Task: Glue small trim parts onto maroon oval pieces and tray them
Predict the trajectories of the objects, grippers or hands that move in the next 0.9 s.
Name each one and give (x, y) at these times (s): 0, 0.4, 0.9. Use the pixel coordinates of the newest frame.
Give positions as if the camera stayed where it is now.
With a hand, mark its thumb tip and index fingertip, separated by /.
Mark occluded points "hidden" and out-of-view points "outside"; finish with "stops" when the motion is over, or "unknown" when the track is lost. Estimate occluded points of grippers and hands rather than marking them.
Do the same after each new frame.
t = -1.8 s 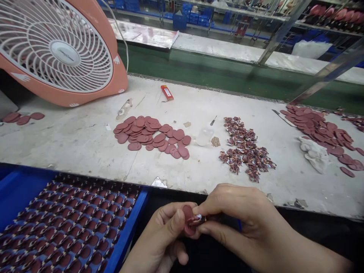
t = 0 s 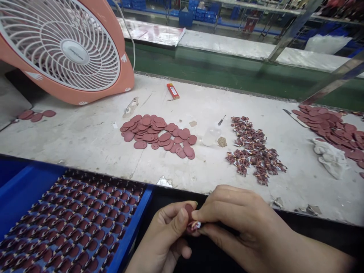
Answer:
maroon oval piece: (189, 216) (188, 214) (183, 206)
small maroon and white trim part: (195, 225) (193, 222) (188, 208)
left hand: (189, 207)/(196, 208) (190, 206)/(195, 204) (178, 195)/(186, 203)
right hand: (203, 224)/(197, 228) (201, 221)/(193, 224) (200, 216)/(191, 203)

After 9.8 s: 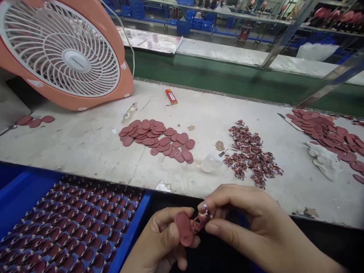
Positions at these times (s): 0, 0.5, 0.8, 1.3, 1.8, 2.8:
maroon oval piece: hidden (183, 227) (182, 226) (180, 225) (177, 226) (169, 223)
small maroon and white trim part: (201, 217) (190, 223) (189, 223) (186, 227) (184, 231) (174, 227)
right hand: (203, 222)/(199, 216) (196, 231)/(189, 229) (195, 229)/(187, 231) (196, 232)/(190, 237) (190, 230)/(183, 235) (180, 225)/(172, 231)

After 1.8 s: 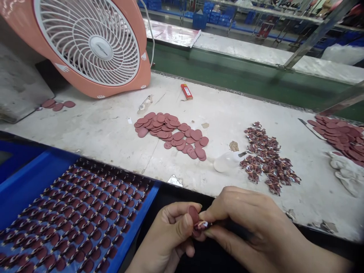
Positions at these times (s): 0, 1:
maroon oval piece: (194, 219) (184, 216)
small maroon and white trim part: (202, 225) (190, 220)
left hand: (195, 213)/(201, 209) (185, 211)/(191, 206)
right hand: (208, 225)/(203, 229) (197, 219)/(191, 224)

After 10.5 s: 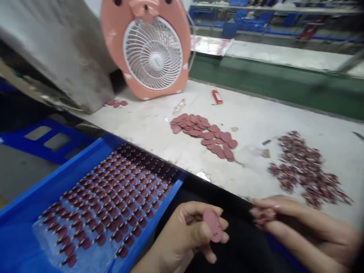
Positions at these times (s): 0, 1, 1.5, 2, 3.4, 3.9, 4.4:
small maroon and white trim part: hidden (229, 227) (226, 224) (222, 221) (217, 225) stops
left hand: (213, 227)/(217, 211) (219, 223)/(224, 226) (216, 216)/(222, 226) (213, 211)/(219, 220) (207, 215)/(217, 218) (208, 215)/(218, 220) (209, 212)/(219, 222)

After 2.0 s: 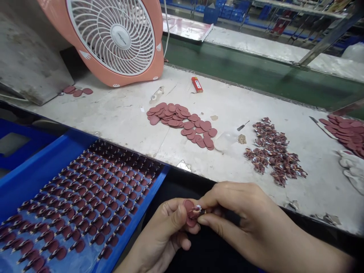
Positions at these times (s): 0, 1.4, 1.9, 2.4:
left hand: (188, 203)/(196, 211) (183, 209)/(195, 208) (184, 207)/(196, 210) (186, 204)/(196, 212)

